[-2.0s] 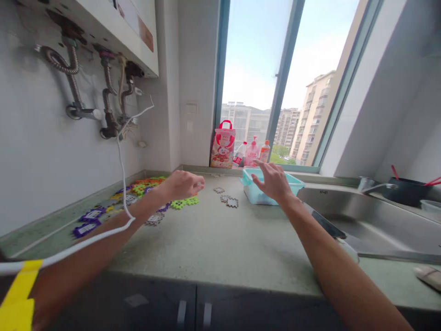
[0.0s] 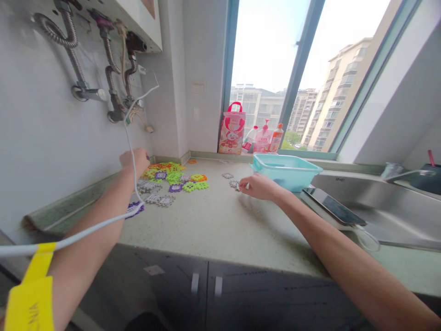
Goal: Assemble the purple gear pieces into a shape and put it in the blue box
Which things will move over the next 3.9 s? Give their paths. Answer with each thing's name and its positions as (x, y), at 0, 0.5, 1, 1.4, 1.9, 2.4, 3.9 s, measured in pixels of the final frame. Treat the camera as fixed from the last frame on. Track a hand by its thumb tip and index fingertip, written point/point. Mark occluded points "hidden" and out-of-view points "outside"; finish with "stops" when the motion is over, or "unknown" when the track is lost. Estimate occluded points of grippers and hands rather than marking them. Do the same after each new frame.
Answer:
purple gear piece: hidden (222, 199) (225, 197) (225, 197) (224, 199) (223, 200) (211, 196)
purple gear piece: (102, 207) (102, 207) (114, 224) (124, 239) (205, 207) (208, 202) hidden
purple gear piece: (135, 209) (135, 209) (135, 209) (134, 240) (212, 217) (221, 212) (197, 212)
purple gear piece: (176, 188) (176, 188) (176, 188) (176, 188) (176, 188) (176, 188) (184, 197)
left hand: (151, 161)/(150, 157) (215, 198)/(226, 203) unknown
right hand: (243, 189)/(240, 190) (226, 202)/(225, 200) (219, 203)/(213, 195) (186, 221)/(177, 208) (203, 215)/(197, 197) (211, 201)/(207, 198) (206, 201)/(201, 188)

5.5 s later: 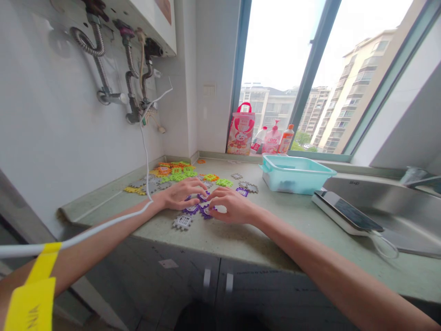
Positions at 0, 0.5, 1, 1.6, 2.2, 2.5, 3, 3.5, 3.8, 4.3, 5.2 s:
purple gear piece: hidden hidden (230, 194) (235, 194) (236, 194) (234, 194) (236, 195) (239, 183) (232, 193) hidden hidden
purple gear piece: (207, 212) (211, 204) (247, 204) (247, 204) (247, 204) (247, 204) (247, 204) (247, 204) (247, 204) (245, 204) hidden
purple gear piece: (192, 210) (192, 210) (197, 204) (210, 215) stops
purple gear piece: (170, 175) (170, 175) (211, 204) (225, 209) stops
purple gear piece: (203, 197) (206, 194) (208, 194) (224, 195) (223, 194) (223, 194) (228, 193) (227, 194) (226, 194) (224, 190) (227, 194)
purple gear piece: hidden hidden hidden (212, 199) (210, 193) (215, 187) (224, 192) hidden hidden hidden hidden
grey gear piece: (183, 222) (158, 206) hidden hidden hidden hidden hidden hidden hidden hidden hidden
left hand: (201, 205)/(207, 200) (168, 201)/(175, 179) (204, 214)/(216, 193) (226, 186)/(228, 189) (207, 198)/(209, 192) (214, 193)/(216, 186) (225, 197)/(226, 191) (227, 199)/(228, 187) (227, 201)/(231, 178) (222, 196)/(223, 175) (229, 203)/(232, 174)
right hand: (211, 212)/(208, 211) (219, 205)/(215, 202) (243, 193)/(238, 194) (247, 195)/(243, 194) (244, 196)/(234, 191) (239, 198)/(235, 194) (238, 200)/(234, 195) (240, 189)/(238, 181) (232, 198)/(229, 193) (251, 214)/(240, 203) (230, 196)/(230, 196)

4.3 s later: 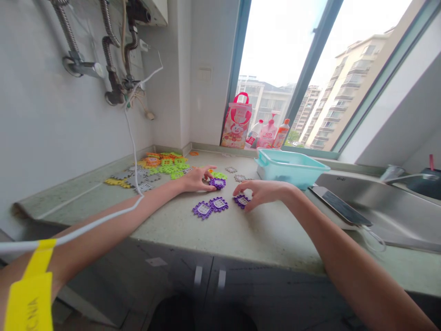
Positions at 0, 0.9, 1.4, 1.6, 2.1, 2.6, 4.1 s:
purple gear piece: hidden (235, 188) (237, 193) (232, 176) (217, 182) hidden hidden
purple gear piece: (203, 210) (203, 210) (203, 210) (203, 210) (203, 210) (203, 210) (223, 188)
purple gear piece: (218, 204) (218, 204) (218, 204) (218, 204) (220, 207) (226, 181) hidden
purple gear piece: (218, 184) (221, 189) (218, 185) (222, 189) (217, 185) (222, 192) hidden
left hand: (215, 190)/(217, 169) (223, 198)/(227, 168) (217, 191)/(218, 166) (220, 195)/(223, 168) (217, 191)/(218, 164) (219, 197)/(225, 170) (217, 200)/(224, 171)
right hand: (246, 210)/(234, 198) (224, 191)/(224, 190) (237, 200)/(234, 188) (230, 185)/(229, 174) (220, 201)/(218, 194) (223, 188)/(225, 182) (220, 189)/(222, 184)

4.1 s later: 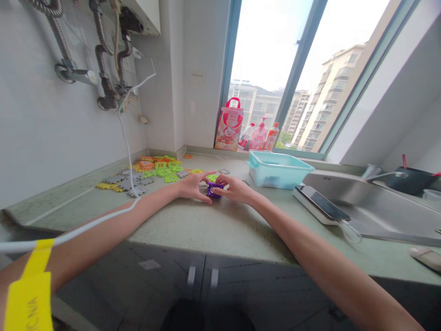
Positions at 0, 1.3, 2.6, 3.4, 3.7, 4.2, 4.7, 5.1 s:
purple gear piece: (215, 189) (220, 190) (215, 186) (261, 159) hidden hidden hidden hidden
left hand: (210, 202)/(217, 173) (211, 194)/(218, 178) (209, 175)/(211, 170) (209, 178)/(211, 171) (208, 178)/(212, 174) (208, 178)/(211, 176) (208, 178)/(211, 177) (208, 184)/(211, 182)
right hand: (213, 191)/(215, 186) (215, 198)/(212, 188) (220, 192)/(209, 183) (270, 157)/(273, 165) (272, 154)/(274, 161) (292, 149)/(287, 143) (267, 158)/(268, 167) (263, 158)/(264, 164)

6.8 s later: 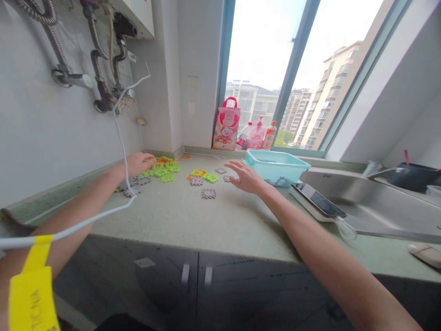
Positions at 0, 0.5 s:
left hand: (159, 160)/(154, 160) (157, 190)/(158, 181)

